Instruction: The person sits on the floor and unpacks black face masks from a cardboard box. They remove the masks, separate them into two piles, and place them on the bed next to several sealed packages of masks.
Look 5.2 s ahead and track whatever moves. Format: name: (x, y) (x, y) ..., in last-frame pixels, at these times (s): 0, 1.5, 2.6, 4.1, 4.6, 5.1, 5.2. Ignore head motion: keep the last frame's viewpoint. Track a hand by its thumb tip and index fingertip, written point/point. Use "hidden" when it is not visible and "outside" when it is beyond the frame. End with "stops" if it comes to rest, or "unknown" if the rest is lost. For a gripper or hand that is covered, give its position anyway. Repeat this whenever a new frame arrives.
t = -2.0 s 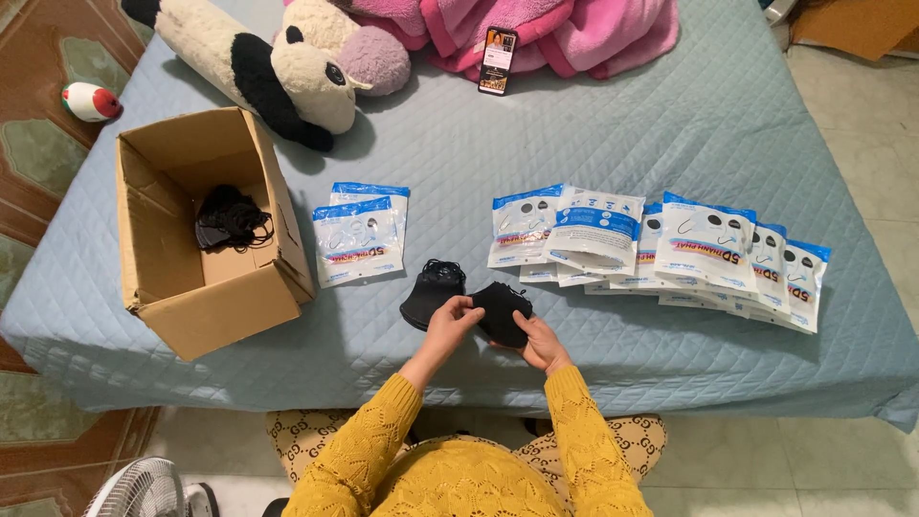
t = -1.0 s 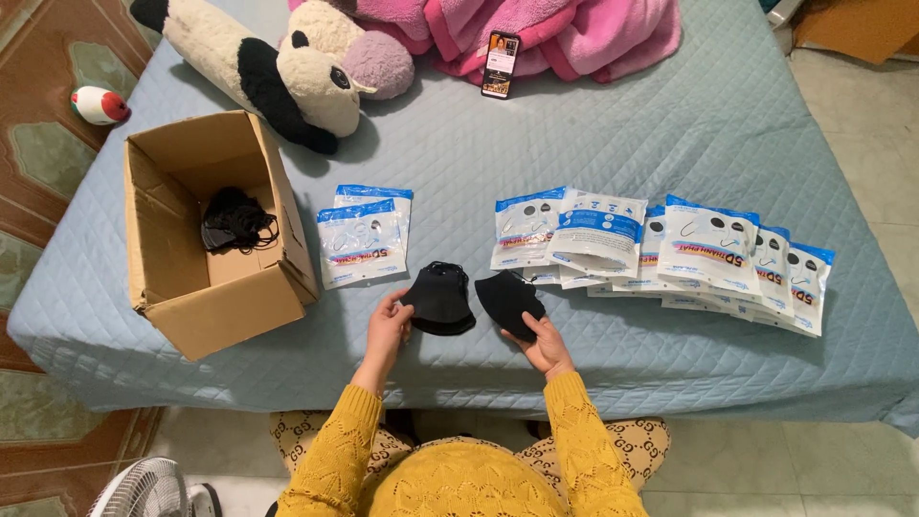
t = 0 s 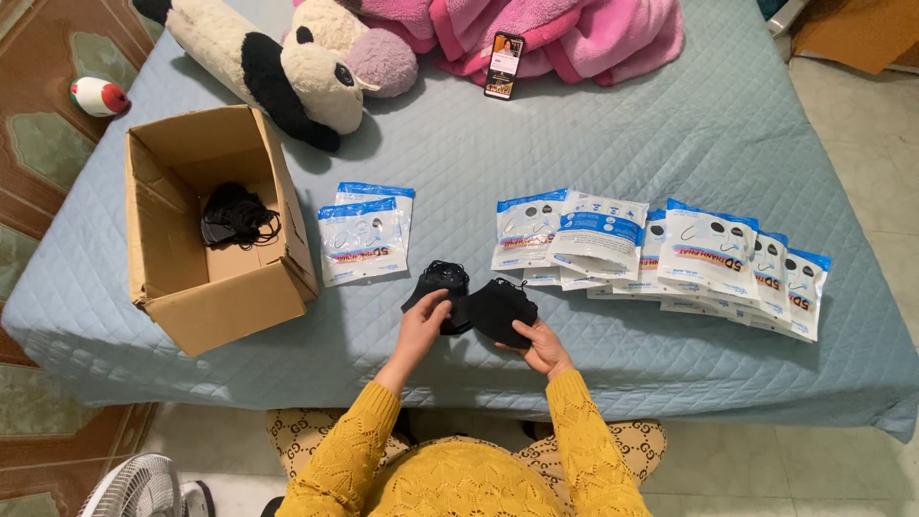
left hand: (445, 304)/(446, 293) (409, 309)/(410, 295) (449, 308)/(450, 295) (479, 319)/(473, 292) (477, 319)/(475, 294) (481, 315)/(478, 304) (480, 316)/(478, 307)
right hand: (513, 322)/(510, 306) (530, 307)/(516, 302) (520, 314)/(509, 304) (515, 316)/(509, 303) stops

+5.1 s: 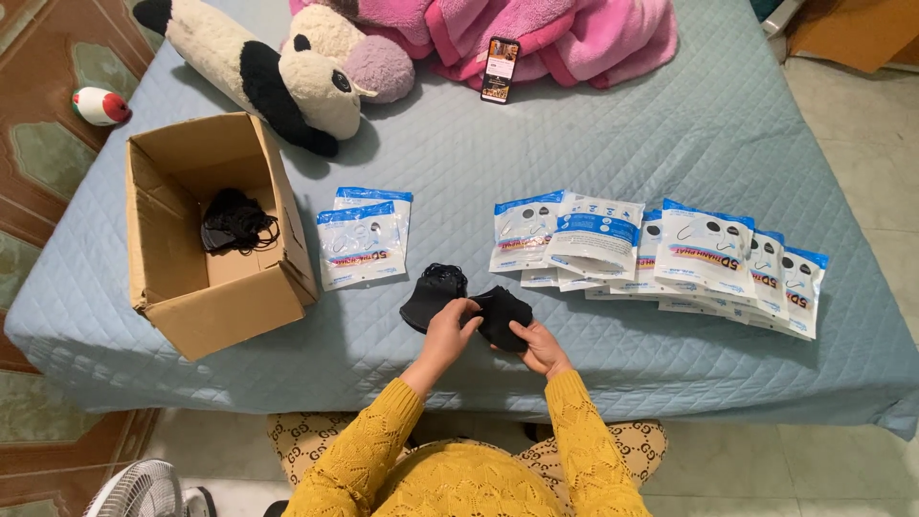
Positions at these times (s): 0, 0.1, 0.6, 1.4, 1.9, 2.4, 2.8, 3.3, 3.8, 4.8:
left hand: (480, 319)/(477, 308) (479, 320)/(477, 311) (457, 310)/(458, 305) (404, 317)/(403, 303) (407, 313)/(402, 298) (471, 319)/(475, 298) (474, 322)/(476, 297) (477, 324)/(475, 301) (475, 321)/(478, 303) (468, 319)/(466, 314)
right hand: (511, 324)/(506, 309) (509, 323)/(502, 306) (513, 322)/(505, 313) (520, 317)/(515, 306) (530, 307)/(508, 303) (522, 313)/(505, 309) stops

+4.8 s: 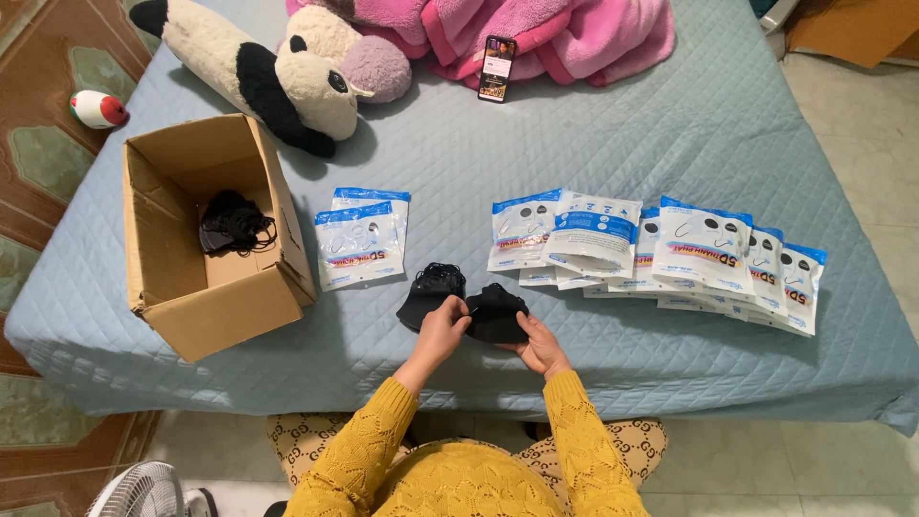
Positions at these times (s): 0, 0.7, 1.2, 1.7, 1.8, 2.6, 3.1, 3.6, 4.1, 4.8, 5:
stack of black face masks: (498, 316) (508, 310) (501, 311) (496, 314) (496, 313) (492, 312) (500, 310) (440, 303) hidden hidden hidden
pile of black face masks: (429, 296) (429, 296) (429, 296) (429, 296) (429, 296) (429, 296) (429, 296) (429, 296) (419, 319) (337, 359) (332, 347)
left hand: (466, 319)/(464, 314) (413, 311)/(411, 294) (418, 305)/(411, 290) (470, 313)/(464, 290) (472, 314)/(465, 291) (461, 309)/(462, 294) (410, 296)/(410, 283) (396, 297)/(397, 294) (434, 323)/(418, 310) (422, 346)/(410, 286) (417, 350)/(407, 317)
right hand: (518, 310)/(505, 305) (525, 310)/(516, 304) (528, 305)/(506, 300) (520, 309)/(507, 305) (519, 308)/(509, 308) (513, 308)/(504, 313) (519, 311)/(512, 303) (454, 305)/(458, 284) (450, 317)/(471, 294) (423, 332)/(429, 331) (409, 323)/(412, 318)

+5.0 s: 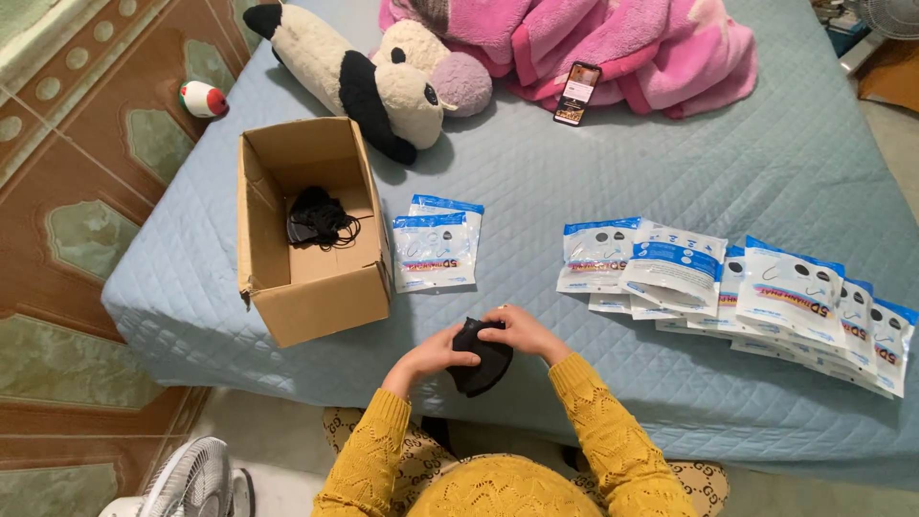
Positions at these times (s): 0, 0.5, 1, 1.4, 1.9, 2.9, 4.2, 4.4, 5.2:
pile of black face masks: (478, 358) (449, 325) (444, 329) (476, 357) (493, 382) (518, 379) hidden hidden hidden
white and blue mask pouch: (432, 251) (437, 253) (476, 256) (495, 305) (529, 322) (514, 334) (753, 257) (775, 293) (779, 335)
left hand: (489, 363)/(475, 329) (462, 340)/(451, 318) (451, 340)/(442, 316) (469, 354)/(467, 329) (480, 367)/(473, 335) (490, 370)/(496, 354) (481, 356)/(492, 340) (480, 355)/(493, 339) (419, 325)/(435, 303)
right hand: (481, 336)/(483, 331) (448, 299)/(441, 267) (477, 280)/(480, 282) (487, 338)/(487, 330) (507, 348)/(508, 352) (510, 362)/(504, 341) (771, 308)/(771, 276) (789, 329)/(776, 294) (494, 345)/(482, 330)

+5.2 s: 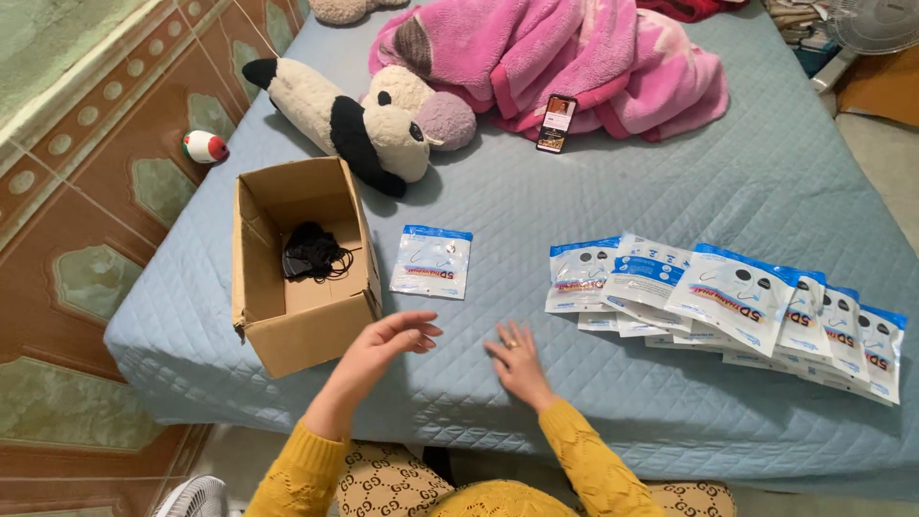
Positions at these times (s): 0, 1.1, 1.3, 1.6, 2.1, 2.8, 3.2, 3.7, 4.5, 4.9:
bundle of black face masks: (312, 253) (318, 261) (307, 266) (306, 280) (311, 262) (458, 377) (499, 372) (499, 361) (512, 334) (560, 382)
left hand: (416, 333)/(432, 312) (316, 245)/(301, 242) (300, 261)/(284, 255) (307, 276)/(284, 271) (320, 255)/(300, 244) (477, 379)/(453, 361) (492, 380)/(491, 356) (481, 358)/(490, 338) (496, 338)/(502, 315) (537, 409)/(559, 393)
right hand: (494, 358)/(482, 343) (460, 383)/(461, 350) (462, 385)/(462, 350) (466, 386)/(465, 352) (465, 387)/(464, 354) (499, 360)/(483, 351) (524, 375)/(517, 369) (557, 359)/(540, 364) (558, 366)/(535, 388) (593, 358)/(541, 367)

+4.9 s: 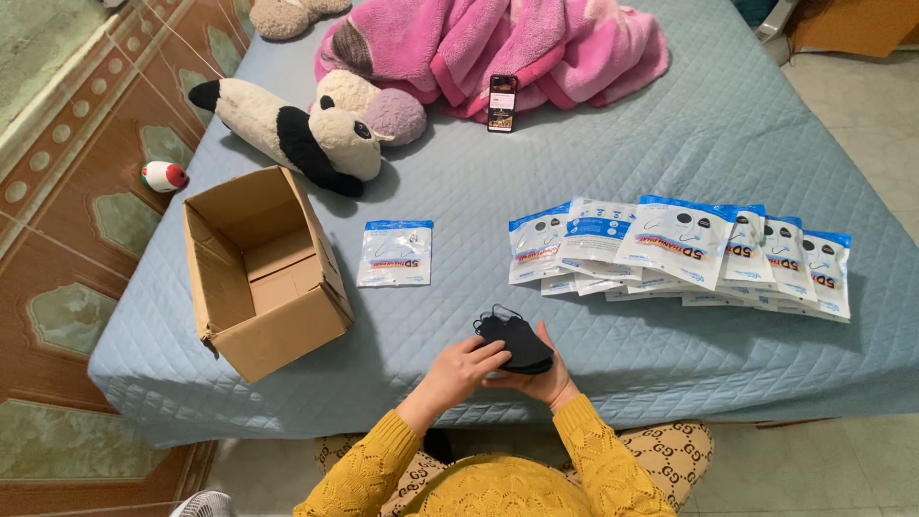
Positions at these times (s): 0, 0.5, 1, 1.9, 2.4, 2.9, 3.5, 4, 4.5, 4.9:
bundle of black face masks: (514, 343) (513, 333) (507, 331) (508, 327) (508, 329) (508, 331) (509, 321) (506, 324) stops
single black face mask: hidden hidden hidden hidden hidden hidden (446, 307) (437, 328) (440, 329) (423, 327)
left hand: (492, 372)/(507, 351) (488, 367)/(494, 345) (485, 347)/(470, 324) (484, 341)/(472, 322) (485, 337)/(476, 324) (486, 341)/(482, 335) (426, 319)/(421, 309) (419, 337)/(417, 322) (429, 324)/(425, 316) (463, 330)/(459, 316)
right hand: (547, 316)/(498, 334) (534, 319)/(510, 328) (525, 320)/(505, 327) (525, 315)/(505, 322) (524, 318)/(505, 323) (524, 327)/(511, 325) (524, 323)/(515, 321) (524, 335)/(518, 324) (518, 339)/(514, 323) (514, 342)/(511, 323)

